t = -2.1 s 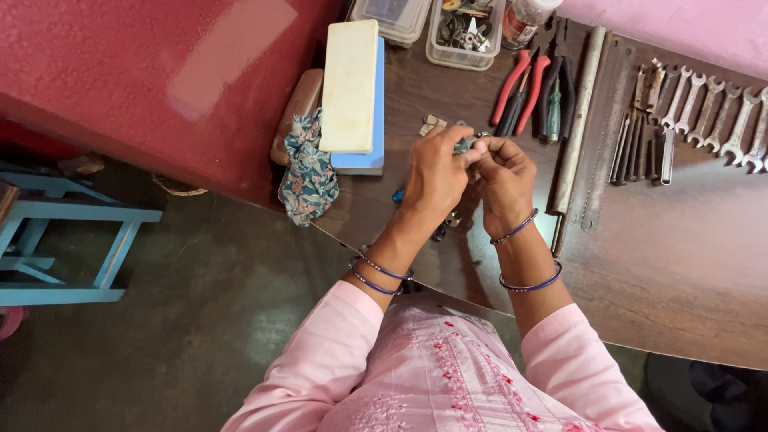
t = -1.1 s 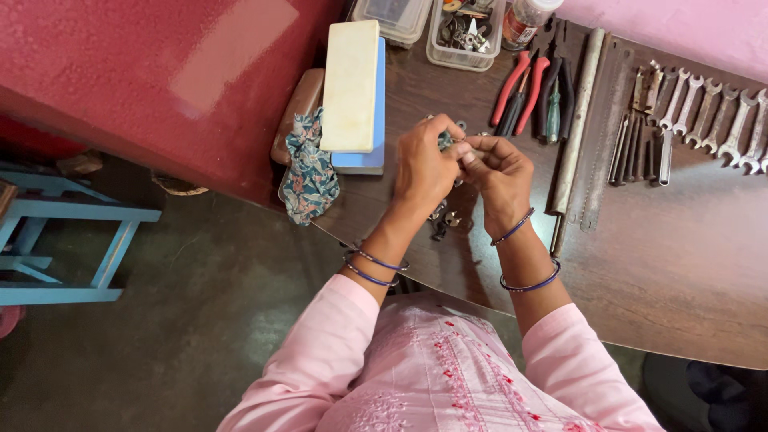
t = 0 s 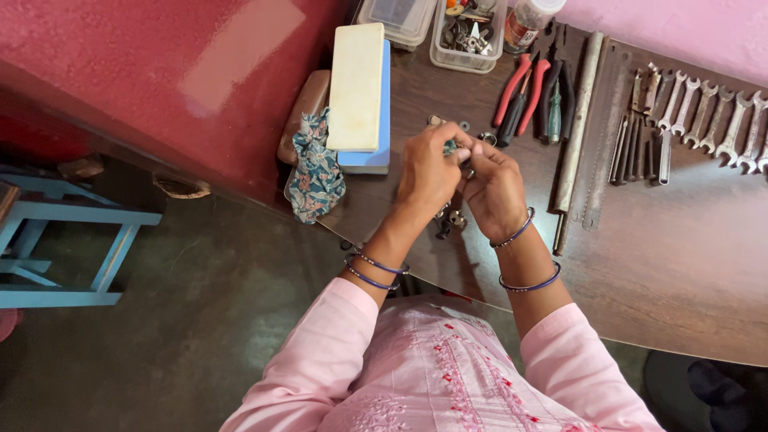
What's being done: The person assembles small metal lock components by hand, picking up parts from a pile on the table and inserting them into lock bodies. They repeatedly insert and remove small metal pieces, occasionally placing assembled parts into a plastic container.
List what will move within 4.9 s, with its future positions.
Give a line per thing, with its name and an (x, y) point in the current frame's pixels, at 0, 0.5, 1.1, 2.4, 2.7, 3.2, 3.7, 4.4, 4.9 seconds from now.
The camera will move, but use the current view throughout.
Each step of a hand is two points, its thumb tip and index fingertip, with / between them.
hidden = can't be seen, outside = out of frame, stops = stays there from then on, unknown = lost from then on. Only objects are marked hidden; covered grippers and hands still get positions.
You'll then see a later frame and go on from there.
small teal floral rag: (450, 148) (453, 141) hidden (398, 107) (398, 107) (398, 107) (397, 104) (441, 124) (467, 152)
small silver metal part: (466, 157) (463, 161) (462, 121) (469, 23) hidden hidden hidden hidden hidden
round silver metal part: hidden hidden (452, 152) (452, 152) (452, 152) (452, 152) (453, 155) (470, 152) (472, 158)
left hand: (469, 146)/(467, 138) (467, 146)/(461, 139) (444, 98)/(437, 101) (465, 22)/(469, 8) (466, 51)/(471, 42) (443, 118)/(452, 112) (427, 138)/(429, 123) (447, 126)/(447, 107) (459, 159)/(467, 143)
right hand: (475, 144)/(450, 132) (471, 147)/(461, 139) (478, 115)/(471, 106) (503, 74)/(494, 64) (502, 81)/(494, 72) (483, 125)/(476, 119) (455, 158)/(451, 136) (474, 151)/(472, 141) (471, 157)/(462, 134)

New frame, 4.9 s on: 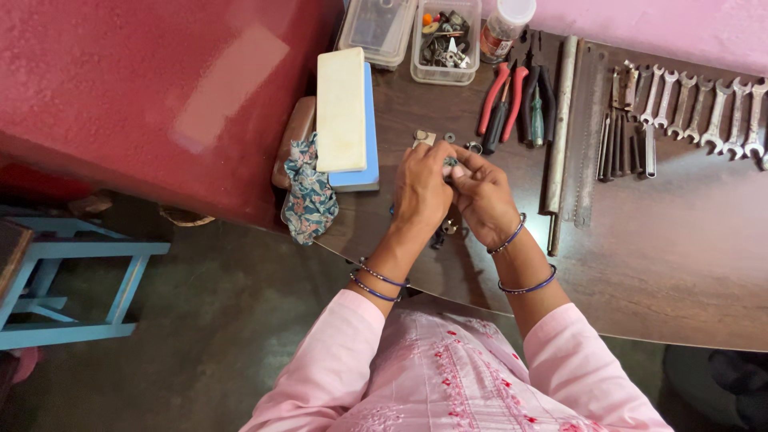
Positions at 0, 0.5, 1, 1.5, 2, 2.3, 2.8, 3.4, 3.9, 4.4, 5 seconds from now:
small teal floral rag: (449, 164) (449, 141) (455, 145) (465, 133) (461, 142) (467, 133) (452, 131) (448, 122) (409, 128) stops
round silver metal part: (455, 169) (465, 149) (465, 143) (476, 138) (468, 138) (470, 139) (466, 135) (460, 138) (462, 118) (444, 69) hidden
left hand: (443, 172)/(449, 156) (468, 136)/(458, 124) (461, 134)/(460, 133) (477, 133)/(471, 124) (449, 115)/(463, 118) (469, 131)/(469, 124) (470, 126)/(459, 121) (451, 122)/(446, 119) (467, 124)/(474, 100) (459, 73)/(448, 61) (452, 72)/(457, 58)
right hand: (453, 169)/(444, 147) (468, 148)/(465, 140) (469, 145)/(468, 139) (476, 138)/(476, 133) (474, 137)/(473, 132) (472, 139)/(472, 134) (475, 132)/(475, 123) (465, 137)/(450, 127) (470, 119)/(462, 116) (485, 92)/(474, 82) (487, 107)/(479, 96)

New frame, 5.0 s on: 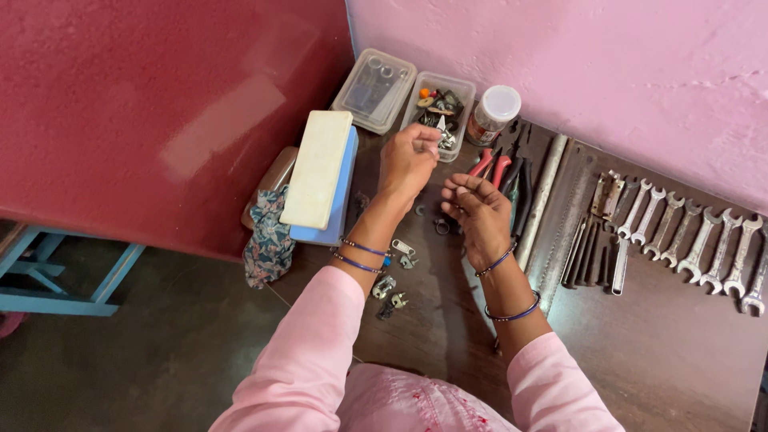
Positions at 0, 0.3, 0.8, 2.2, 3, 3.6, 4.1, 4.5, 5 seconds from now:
cylindrical silver metal part: hidden hidden hidden hidden (416, 223) (437, 223) (435, 226) (428, 232) (427, 235)
pile of small metal parts: (390, 294) (390, 294) (390, 294) (408, 250) stops
left hand: (431, 151)/(438, 138) (421, 182)/(428, 174) (376, 253)/(384, 246) (381, 241)/(389, 228) (406, 220)/(407, 225) (379, 206)/(393, 186) (375, 219)/(389, 185) (380, 214)/(389, 194) (375, 231)/(389, 202)
right hand: (460, 190)/(455, 178) (453, 201)/(450, 191) (399, 284)/(407, 259) (425, 240)/(420, 235) (420, 226)/(412, 215) (434, 226)/(432, 222) (431, 232)/(432, 225) (427, 236)/(427, 229) (426, 238)/(428, 232)

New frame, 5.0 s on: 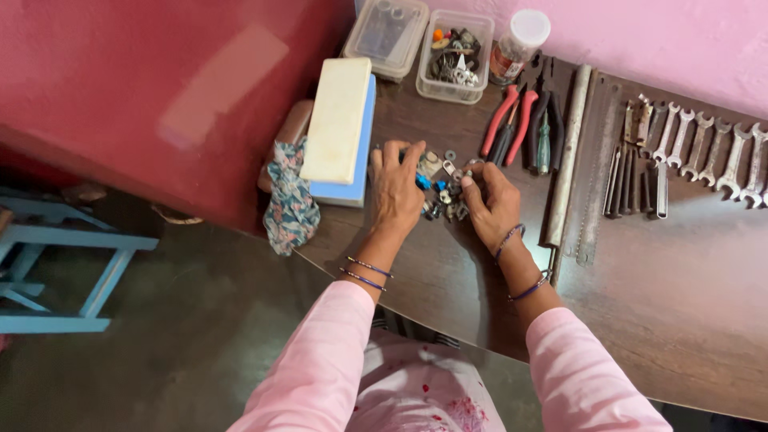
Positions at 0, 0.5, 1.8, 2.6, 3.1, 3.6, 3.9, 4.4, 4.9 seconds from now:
small teal floral rag: (406, 156) (422, 153) (457, 140) (452, 149) (448, 147) (441, 132) (435, 134) (424, 128) (427, 127)
cylindrical silver metal part: (467, 174) (470, 172) (476, 140) (468, 142) (469, 141) (469, 132) (462, 136) (453, 142) (450, 142)
left hand: (408, 180)/(422, 145) (416, 166)/(420, 141) (457, 154)/(471, 137) (455, 156)/(461, 139) (458, 153)/(461, 137) (459, 144)/(464, 130) (452, 137)/(457, 117) (446, 130)/(445, 119) (440, 134)/(445, 126)
right hand: (466, 178)/(467, 172) (467, 176)/(472, 169) (474, 140)/(476, 137) (465, 143)/(473, 145) (469, 142)/(475, 142) (474, 137)/(481, 136) (457, 139)/(480, 136) (451, 145)/(455, 130) (452, 147)/(451, 134)

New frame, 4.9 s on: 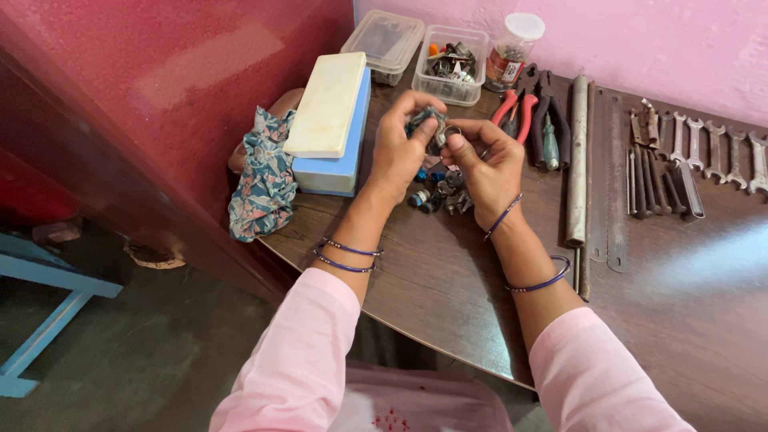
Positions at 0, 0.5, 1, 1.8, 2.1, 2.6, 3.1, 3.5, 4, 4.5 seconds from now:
small teal floral rag: (422, 121) (427, 124) (426, 122) (440, 127) (413, 118) (414, 132) (416, 147) (417, 159) stops
cylindrical silver metal part: (448, 133) (456, 133) (449, 136) (467, 128) (452, 137) (455, 133) (438, 123) (454, 76) hidden hidden
left hand: (437, 120)/(442, 108) (441, 110)/(441, 103) (442, 123)/(440, 115) (459, 135)/(458, 117) (418, 126)/(431, 109) (455, 145)/(462, 117) (445, 131)/(440, 103) (448, 72)/(445, 73) (429, 46)/(421, 51) (433, 93)/(461, 63)
right hand: (451, 137)/(449, 125) (455, 138)/(466, 126) (454, 143)/(459, 134) (470, 131)/(474, 121) (463, 133)/(464, 127) (466, 134)/(470, 124) (456, 138)/(459, 116) (478, 106)/(478, 83) (476, 79)/(475, 64) (467, 103)/(468, 86)

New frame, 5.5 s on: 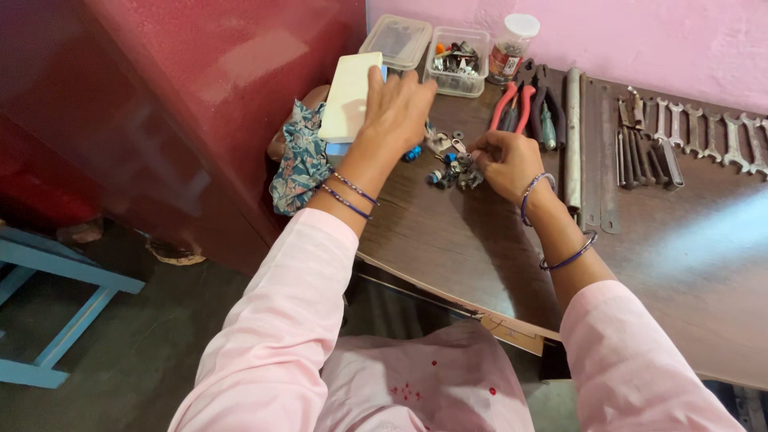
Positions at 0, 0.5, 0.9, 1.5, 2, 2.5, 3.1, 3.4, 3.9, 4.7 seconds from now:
dark metal ring part: hidden hidden hidden (482, 150) (458, 119) (451, 126) (441, 131) (442, 129) (447, 126) (439, 131)
pile of small metal parts: (454, 170) (444, 186) (451, 175) (444, 172) stops
left hand: (413, 111)/(427, 97) (405, 136)/(408, 127) (422, 156)/(430, 143) (423, 144)/(421, 135) (414, 142)/(417, 134) (406, 154)/(414, 126) (436, 141)/(436, 126) (424, 135)/(441, 119) (441, 137)/(446, 109) (428, 133)/(432, 121)
right hand: (476, 155)/(475, 147) (438, 198)/(433, 178) (474, 163)/(468, 144) (490, 158)/(487, 151) (461, 124)/(464, 128) (454, 130)/(460, 125) (443, 133)/(450, 131) (444, 130)/(453, 132) (450, 127)/(451, 103) (441, 135)/(438, 127)

